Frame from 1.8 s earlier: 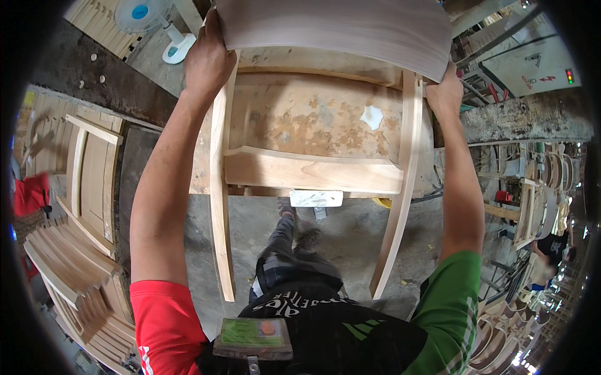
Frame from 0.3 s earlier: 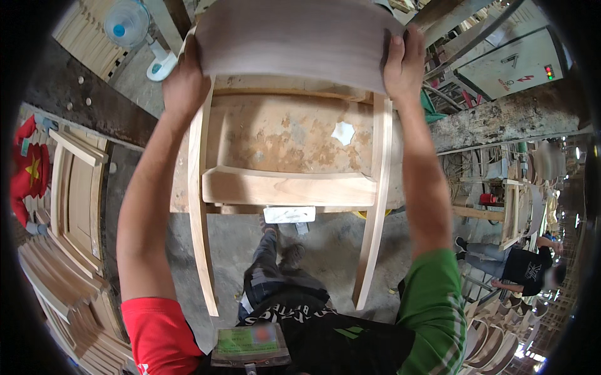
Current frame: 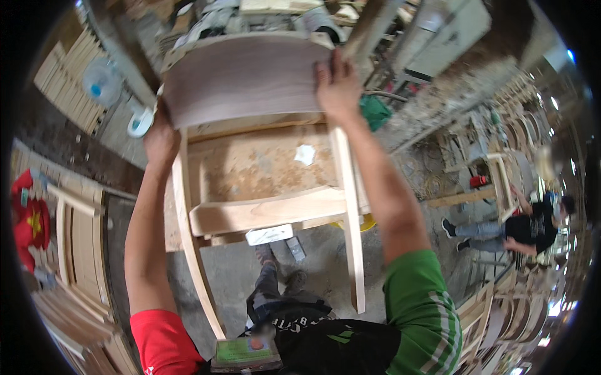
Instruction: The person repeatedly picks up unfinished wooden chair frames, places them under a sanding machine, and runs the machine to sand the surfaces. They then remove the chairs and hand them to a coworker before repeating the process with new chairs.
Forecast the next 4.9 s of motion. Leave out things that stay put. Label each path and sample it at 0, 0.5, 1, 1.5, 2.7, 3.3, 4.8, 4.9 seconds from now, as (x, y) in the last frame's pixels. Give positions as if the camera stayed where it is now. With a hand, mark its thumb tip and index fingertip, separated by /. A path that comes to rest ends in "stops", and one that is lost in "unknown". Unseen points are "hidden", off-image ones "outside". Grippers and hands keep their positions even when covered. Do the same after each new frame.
wooden chair frame with dark curved backrest: (269, 210) (266, 206) (264, 149) (250, 111) (248, 104) stops
left hand: (168, 117)/(160, 93) (198, 307)/(218, 310) (196, 259)/(206, 262) (179, 213)/(191, 220) (185, 203)/(194, 209) stops
right hand: (318, 66)/(341, 47) (353, 288)/(349, 290) (361, 223)/(356, 233) (345, 192)/(343, 199) (346, 180)/(345, 187) stops

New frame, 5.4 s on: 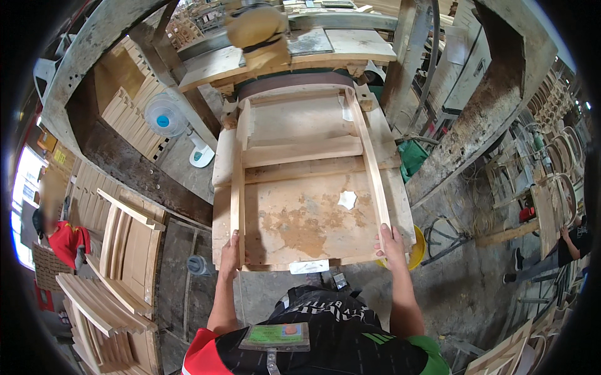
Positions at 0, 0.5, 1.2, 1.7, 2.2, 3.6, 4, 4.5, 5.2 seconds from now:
wooden chair frame with dark curved backrest: (302, 151) (309, 150) (304, 148) (304, 148) (303, 151) (306, 207) (307, 247) (338, 235) (328, 241)
white tissue wad: (347, 199) (347, 199) (347, 199) (347, 199) (347, 199) (347, 199) (347, 199) (352, 188) (338, 210)
left hand: (235, 230)/(245, 239) (231, 227)/(247, 241) (234, 229)/(246, 246) (235, 228)/(248, 246) (233, 231)/(246, 246) (232, 295)/(244, 309) (237, 310)/(232, 314) (350, 197)/(353, 190) (336, 211)/(337, 207)
right hand: (383, 224)/(380, 228) (381, 225)/(372, 224) (385, 223)/(376, 230) (388, 224)/(380, 230) (386, 223)/(377, 228) (388, 295)/(381, 291) (372, 320)/(376, 314) (353, 227)/(361, 216) (341, 214)/(343, 215)

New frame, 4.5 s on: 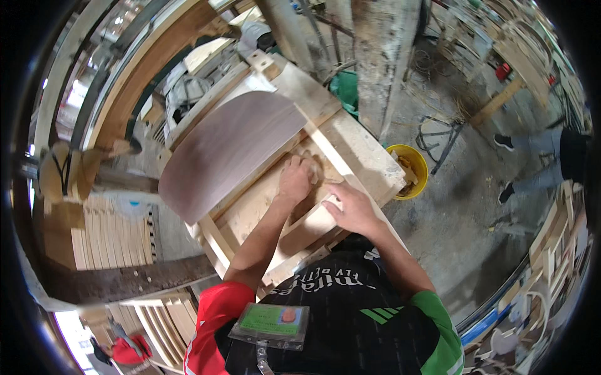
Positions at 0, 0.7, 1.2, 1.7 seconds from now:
wooden chair frame with dark curved backrest: (315, 223) (309, 234) (309, 234) (313, 225)
white tissue wad: (306, 161) (303, 196) (290, 190) (298, 183)
small white tissue scrap: hidden hidden (314, 172) (304, 140)
left hand: (311, 171)/(310, 162) (303, 196)/(301, 191) (291, 183)/(284, 166) (302, 142)/(305, 143)
right hand: (327, 203)/(329, 186) (310, 196)/(312, 195) (316, 169)/(316, 166) (339, 164)/(345, 153)

